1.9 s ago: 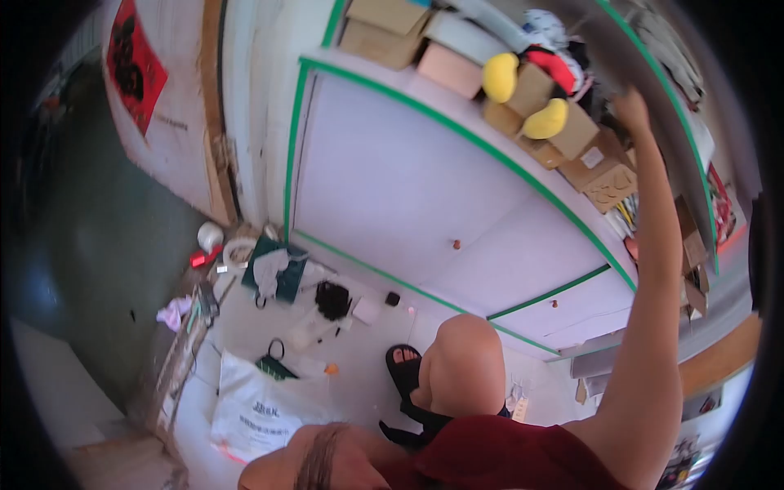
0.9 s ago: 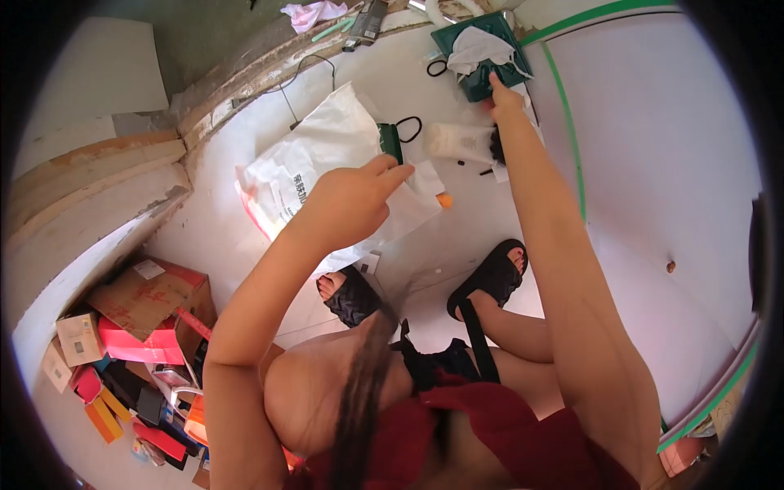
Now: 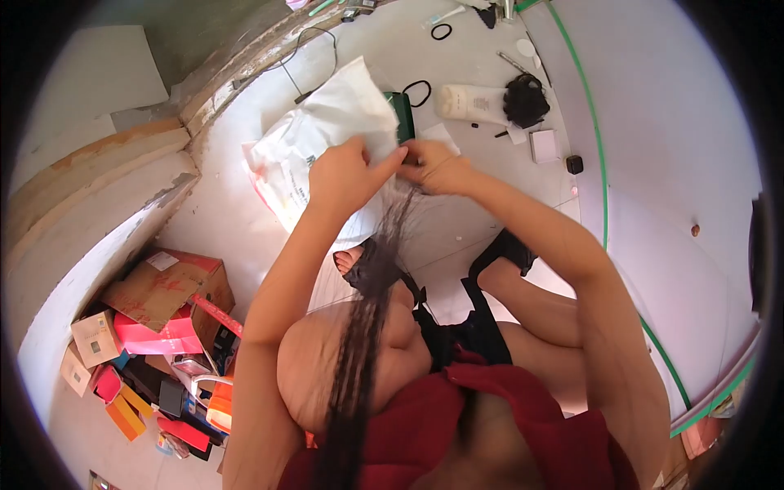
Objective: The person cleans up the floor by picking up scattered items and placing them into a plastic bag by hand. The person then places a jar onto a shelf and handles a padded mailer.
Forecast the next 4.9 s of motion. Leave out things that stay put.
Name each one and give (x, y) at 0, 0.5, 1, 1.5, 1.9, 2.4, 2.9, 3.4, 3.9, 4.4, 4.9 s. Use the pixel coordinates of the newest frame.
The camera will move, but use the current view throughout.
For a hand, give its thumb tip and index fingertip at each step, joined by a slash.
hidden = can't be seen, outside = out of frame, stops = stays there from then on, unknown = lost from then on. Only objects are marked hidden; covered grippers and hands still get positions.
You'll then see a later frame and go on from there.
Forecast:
white plastic bag: (321, 141) (316, 152) (320, 144) (340, 151) (350, 143) (352, 136) (328, 138) (314, 134) (311, 136) (268, 142) (271, 158)
cream plastic bottle: (473, 103) (469, 104) (388, 161) hidden hidden hidden hidden hidden hidden hidden hidden
black hairpiece: (524, 100) (524, 100) (524, 100) (521, 108) (510, 53) (477, 86) (353, 159) stops
silver tube and black cloth: (495, 13) (495, 13) (495, 13) (495, 13) (495, 13) (495, 13) (498, 1) (497, 8) (467, 79) (336, 129) (297, 182)
left hand: (399, 160)/(360, 162) (338, 171)/(339, 175) (355, 166)/(349, 151) (311, 164)/(319, 160) (318, 157)/(325, 152) (324, 151)/(331, 146) (318, 162)/(322, 155) (318, 164)/(325, 162) (313, 158)/(318, 152) (270, 170)/(275, 161) (238, 194)/(241, 182)
right hand: (399, 168)/(401, 157) (485, 118)/(485, 88) (416, 171)/(408, 148) (524, 111)/(527, 88) (515, 62)/(513, 38) (473, 108)/(474, 82) (483, 18)/outside (494, 24)/(497, 11) (482, 104)/(480, 86) (341, 140)/(330, 119) outside

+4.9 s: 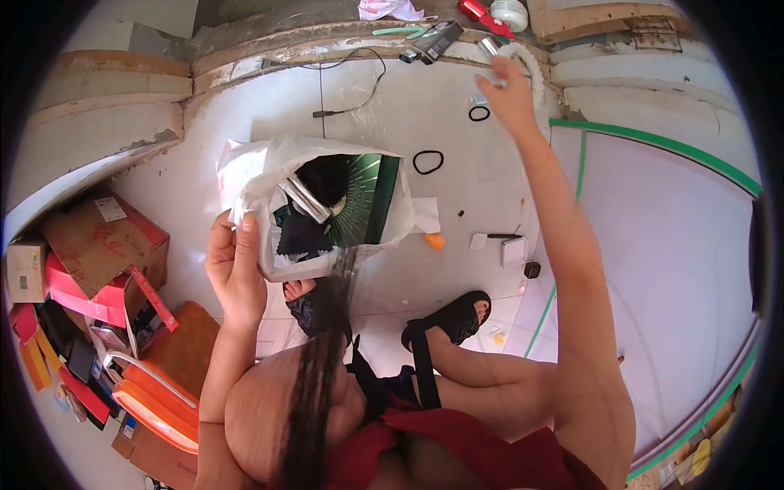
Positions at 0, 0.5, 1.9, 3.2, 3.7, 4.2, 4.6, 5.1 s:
white plastic bag: (306, 206) (304, 220) (354, 287) (334, 180) (281, 199) (235, 195) (242, 187) (255, 173)
fluffy white headband and silver tube: (517, 67) (506, 96) hidden hidden hidden hidden hidden hidden
slim dark carton: (434, 43) (434, 43) (434, 43) (434, 43) (434, 43) (427, 40) (430, 93) (364, 215)
left hand: (245, 217)/(250, 200) (247, 230)/(252, 217) (491, 403)/(510, 376) (333, 210)/(314, 230) (304, 214)/(299, 237) (241, 239)/(244, 259) (239, 226)/(244, 251) (255, 220)/(257, 246)
right hand: (476, 76)/(485, 62) (493, 113)/(506, 99) unknown

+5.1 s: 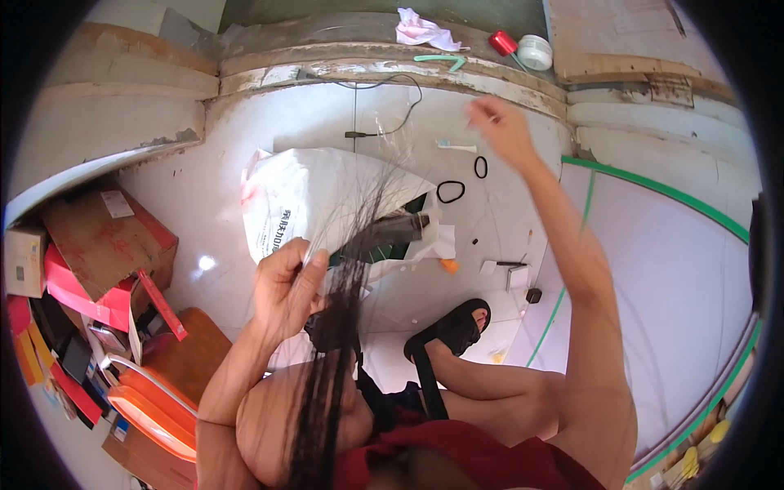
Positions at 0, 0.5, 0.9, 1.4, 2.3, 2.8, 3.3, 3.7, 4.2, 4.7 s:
white plastic bag: (331, 206) (332, 222) (348, 234) (347, 233) (324, 236) (324, 241) (321, 232) (329, 234) (320, 239) (307, 239)
white jar: (534, 53) (533, 57) (527, 55) (546, 85) (540, 214) stops
pink cloth: (425, 31) (425, 31) (425, 31) (425, 31) (415, 32) (451, 33) (369, 270) (359, 285) stops
left hand: (312, 247)/(311, 272) (325, 309)/(322, 321) (329, 314)/(328, 329) (333, 315)/(330, 329) (326, 320)/(325, 333) (326, 323)/(325, 337) (327, 312)/(328, 327) (318, 314)/(323, 327) (320, 316)/(323, 330) (322, 295)/(323, 312)
right hand: (472, 109)/(472, 109) (504, 36)/(526, 17) (500, 50)/(514, 29) (535, 94)/(552, 69) (420, 41)/(426, 31) (462, 45)/(460, 32) (397, 271)/(384, 269) (428, 94)/(410, 81) (442, 57)/(440, 54) (400, 231)/(393, 213)

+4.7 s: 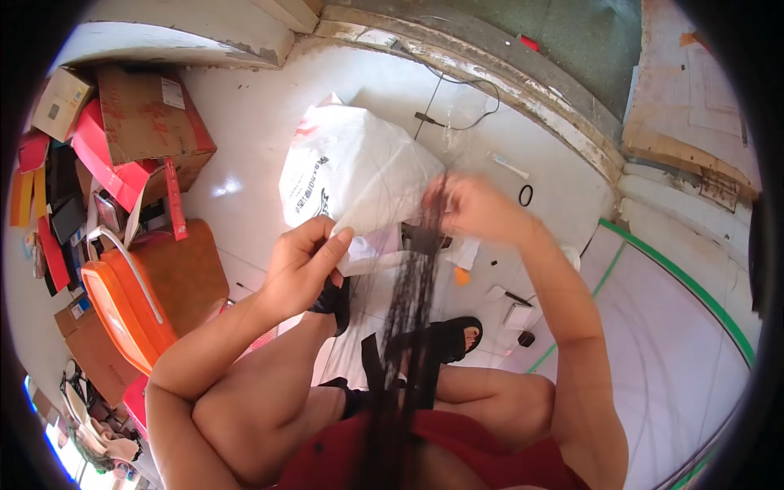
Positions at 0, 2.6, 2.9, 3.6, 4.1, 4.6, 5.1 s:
white plastic bag: (355, 178) (446, 281) stops
black power cord: (478, 98) (478, 98) (478, 98) (478, 98) (562, 233) (573, 263) (581, 283)
pale pink square box: (519, 316) (519, 316) (519, 316) (522, 306) (499, 312) stops

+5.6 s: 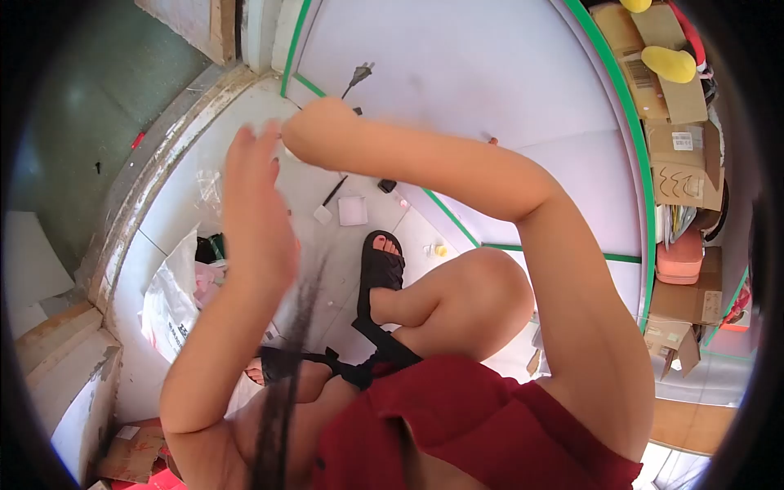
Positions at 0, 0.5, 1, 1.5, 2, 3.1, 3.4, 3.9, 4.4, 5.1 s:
white plastic bag: (184, 294) (184, 294) (184, 294) (184, 294) (205, 293) (190, 292) (208, 288) (195, 327) (214, 301) (208, 293)
black power cord: (347, 94) (168, 204) hidden hidden hidden hidden hidden hidden hidden hidden
orange makeup sponge and white paper: (286, 244) (286, 244) (286, 244) (286, 244) (277, 248) (192, 320) (166, 329) stops
left hand: (272, 140)/(272, 121) (337, 83)/(285, 43) (459, 169)/outside (150, 250)/(130, 238) (197, 317)/(185, 311) (139, 341)/(141, 332) (141, 342)/(139, 339) (135, 333)/(129, 322) (134, 299)/(128, 295) (137, 295)/(131, 290)
right hand: (300, 145)/(305, 141) (289, 192)/(280, 185) unknown

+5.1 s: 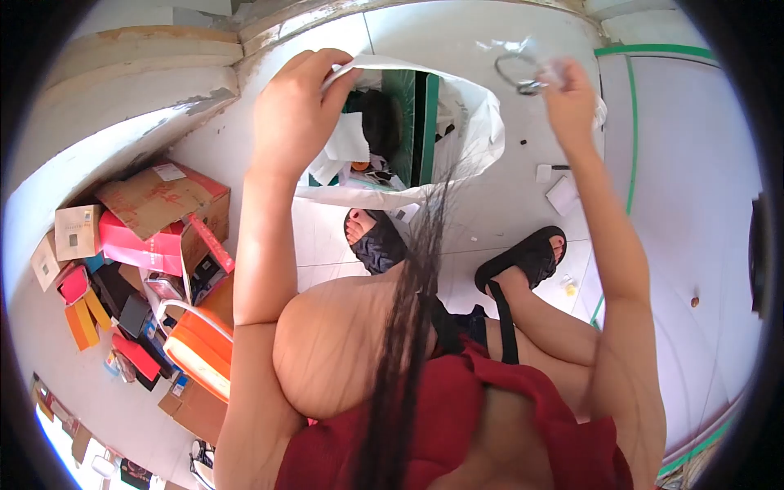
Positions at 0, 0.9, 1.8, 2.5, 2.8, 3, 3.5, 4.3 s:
white plastic bag: (392, 129) (431, 141) (416, 128) (345, 132) (342, 136) (355, 138) (356, 149) (356, 156)
clear plastic wrapper and black hair ties: (521, 69) (440, 162) (440, 162) (388, 148) (391, 134) stops
white paper scrap: (449, 157) (449, 157) (449, 157) (449, 157) (449, 157) (449, 157) (429, 178) (506, 147)
left hand: (352, 70)/(344, 58) (354, 70)/(346, 61) (354, 66)/(347, 60) (244, 69)/(240, 80) (252, 76)/(245, 84) (262, 76)/(254, 81) (275, 71)/(261, 73) (285, 82)/(272, 73)
right hand: (532, 79)/(538, 65) (579, 119)/(593, 96) (529, 122)/(539, 111) (458, 140)/(447, 124) (427, 150)/(426, 126) (455, 137)/(457, 121) (439, 169)/(437, 162) (463, 149)/(470, 131)

